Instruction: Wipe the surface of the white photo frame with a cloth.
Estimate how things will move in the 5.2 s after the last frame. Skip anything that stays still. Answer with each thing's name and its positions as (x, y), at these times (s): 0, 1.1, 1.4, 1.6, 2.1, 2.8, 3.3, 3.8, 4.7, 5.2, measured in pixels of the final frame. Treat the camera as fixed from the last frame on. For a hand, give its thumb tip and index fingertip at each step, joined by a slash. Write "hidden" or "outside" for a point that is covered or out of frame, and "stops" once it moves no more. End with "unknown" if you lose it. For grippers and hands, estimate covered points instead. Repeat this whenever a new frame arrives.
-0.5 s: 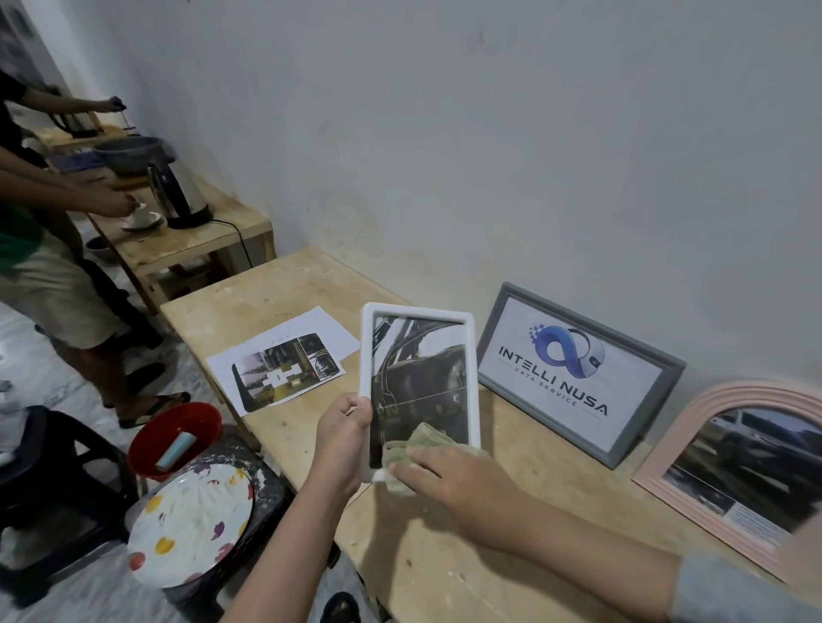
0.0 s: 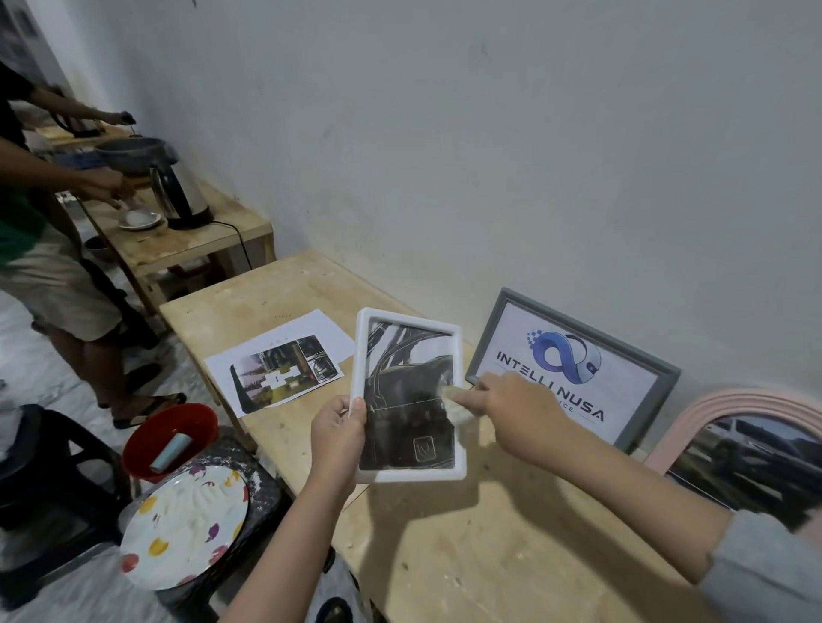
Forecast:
white photo frame: (410, 396) (430, 429) (411, 401) (410, 394) (384, 396) (450, 461) (428, 430) (367, 411) (277, 339) (409, 345)
green cloth: (456, 403) (401, 329) (443, 332) (454, 353) (449, 464) (420, 384) (405, 463) (403, 441) (405, 341) (423, 339)
left hand: (357, 398)/(367, 405) (373, 406)/(375, 432) (351, 400)/(353, 422) (349, 396)/(354, 415) (329, 399)/(338, 419) (379, 409)/(389, 455) (364, 415)/(376, 438) (305, 406)/(319, 424) (225, 329)/(236, 342) (371, 329)/(373, 342)
right hand: (501, 401)/(445, 383) (454, 369)/(404, 327) (496, 384)/(447, 325) (507, 403)/(453, 343) (486, 498)/(432, 446) (428, 430)/(393, 375) (413, 503)/(360, 485) (410, 491)/(395, 490) (403, 368)/(394, 346) (447, 350)/(441, 350)

